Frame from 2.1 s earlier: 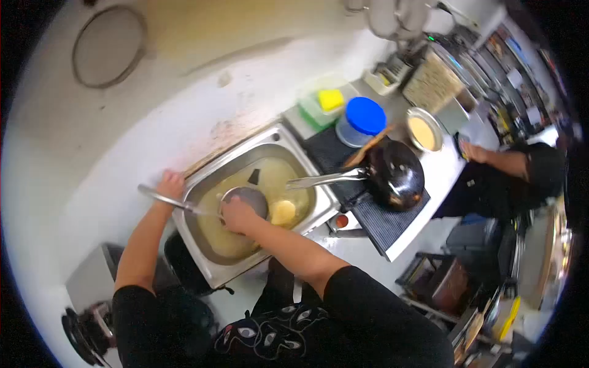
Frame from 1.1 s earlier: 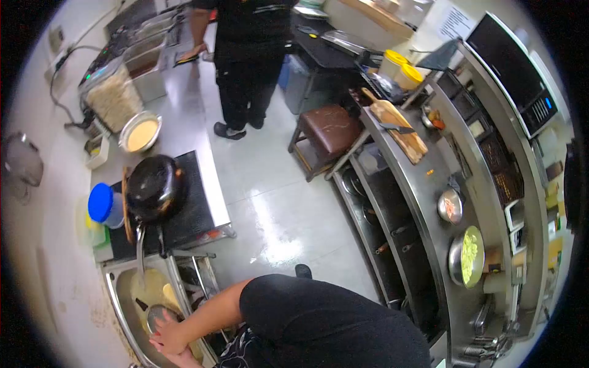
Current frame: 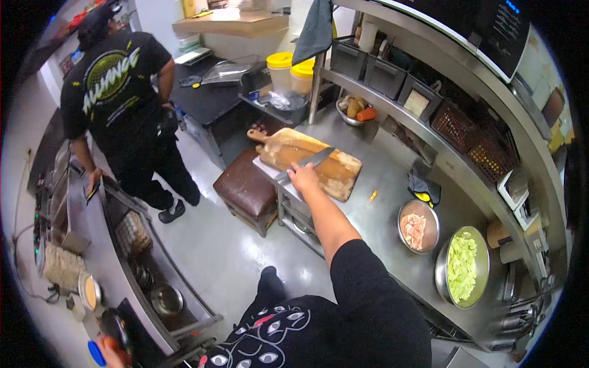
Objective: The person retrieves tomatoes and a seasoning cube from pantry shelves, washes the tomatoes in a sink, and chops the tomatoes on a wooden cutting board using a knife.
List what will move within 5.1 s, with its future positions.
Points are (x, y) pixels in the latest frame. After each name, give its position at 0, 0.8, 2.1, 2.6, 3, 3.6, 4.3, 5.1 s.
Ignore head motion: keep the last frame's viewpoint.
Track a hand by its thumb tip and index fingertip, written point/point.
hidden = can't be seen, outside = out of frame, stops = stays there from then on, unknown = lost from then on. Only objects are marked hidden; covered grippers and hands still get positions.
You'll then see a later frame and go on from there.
kitchen knife: (308, 163) (359, 143) (346, 153) (329, 136) (317, 128) (303, 136) (340, 139) (339, 138)
red tomato: (110, 344) (331, 164) (324, 162) (324, 162) (324, 162) (324, 162) (325, 162) (322, 167)
red tomato: hidden hidden (318, 158) (306, 153) (302, 152) (300, 152) (294, 150) (294, 150)
left hand: (106, 335)/(104, 327) (332, 159)/(332, 158) (324, 148)/(322, 151) (307, 153)/(303, 151) (305, 151)/(301, 153) (300, 151)/(299, 152) (323, 152)/(323, 149) (321, 158)/(321, 155)
right hand: (289, 171)/(294, 165) (351, 194)/(355, 180) (347, 204)/(348, 190) (330, 188)/(331, 173) (324, 184)/(325, 169) (316, 175)/(314, 159) (343, 192)/(346, 176) (337, 188)/(339, 171)

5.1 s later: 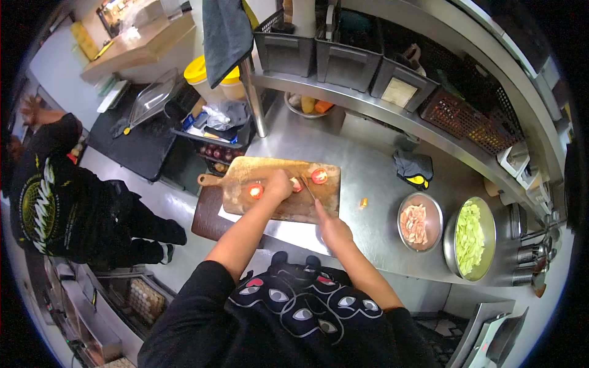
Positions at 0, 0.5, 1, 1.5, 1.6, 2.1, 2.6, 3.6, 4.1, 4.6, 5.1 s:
kitchen knife: (311, 195) (311, 200) (315, 203) (308, 197) (309, 197) (309, 201) (311, 204) (316, 198) (331, 205) (323, 203) (316, 192)
red tomato: (294, 185) (299, 187) (298, 187) (300, 187) (297, 189) (300, 188) (299, 188) (299, 191) (307, 187) (301, 187) (304, 184)
left hand: (292, 185)/(290, 179) (293, 187)/(295, 181) (291, 186)/(292, 182) (293, 189)/(293, 186) (289, 188)/(289, 186) (290, 187)/(291, 185) (287, 187)/(288, 187) (295, 197)/(294, 181) (314, 196)/(303, 177) (295, 203)/(296, 176) (304, 192)/(297, 180)
right hand: (323, 223)/(319, 201) (325, 231)/(321, 209) (331, 233)/(328, 214) (318, 222)/(315, 202) (322, 226)/(317, 206) (321, 231)/(318, 211) (327, 233)/(323, 213) (333, 229)/(330, 207) (344, 238)/(343, 218) (330, 231)/(330, 212) (329, 227)/(328, 205)

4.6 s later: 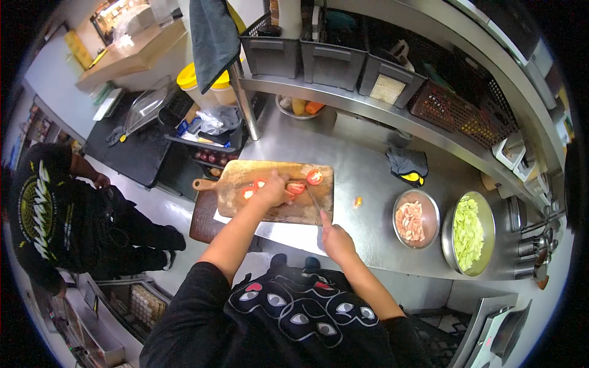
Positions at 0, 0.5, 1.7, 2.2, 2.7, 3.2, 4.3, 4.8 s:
kitchen knife: (316, 203) (308, 193) (302, 199) (308, 202) (294, 195) (297, 207) (304, 207) (307, 203)
red tomato: (294, 189) (297, 185) (298, 188) (294, 192) (296, 188) (295, 190) (316, 183) (293, 192)
left hand: (289, 204)/(289, 177) (297, 193)/(289, 181) (287, 195)/(285, 191) (286, 198)/(284, 193) (281, 197)/(280, 194) (279, 200)/(279, 199) (316, 179)/(318, 171) (284, 190)/(286, 189)
right hand: (324, 231)/(324, 212) (322, 227)/(321, 205) (315, 228)/(311, 207) (324, 237)/(319, 216) (311, 225)/(305, 205) (316, 240)/(310, 218) (314, 227)/(312, 210) (321, 232)/(318, 211)

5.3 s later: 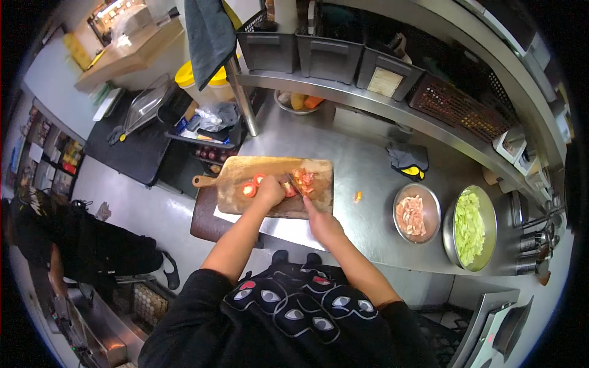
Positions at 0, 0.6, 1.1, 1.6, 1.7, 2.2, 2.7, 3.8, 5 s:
kitchen knife: (299, 189) (293, 190) (293, 197) (291, 199) (291, 197) (305, 190) (305, 190) (298, 191) (296, 181)
left hand: (284, 188)/(286, 181) (284, 189)/(284, 185) (284, 189)/(281, 185) (283, 189)/(280, 188) (282, 189)/(279, 187) (296, 193)/(281, 176) (295, 191)/(282, 178) (290, 190)/(283, 185) (290, 189)/(290, 182)
right hand: (314, 218)/(308, 197) (309, 219)/(304, 199) (308, 225)/(303, 204) (310, 231)/(303, 209) (307, 228)/(300, 206) (319, 219)/(317, 198) (325, 222)/(319, 202) (316, 223)/(310, 203) (310, 205)/(306, 185)

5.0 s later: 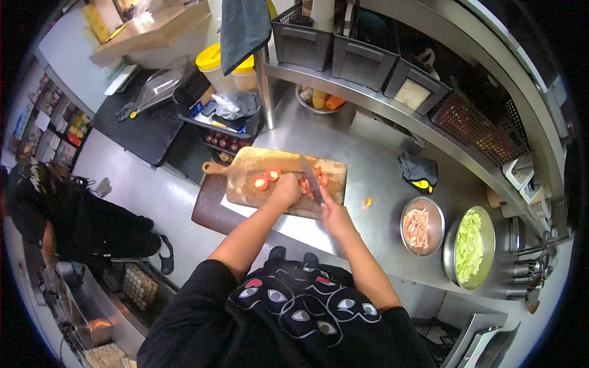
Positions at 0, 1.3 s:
kitchen knife: (311, 179) (293, 189)
red tomato: (266, 179) (278, 180)
left hand: (304, 187)/(303, 179) (276, 179)/(274, 178)
right hand: (322, 206)/(321, 186) (307, 209)/(302, 192)

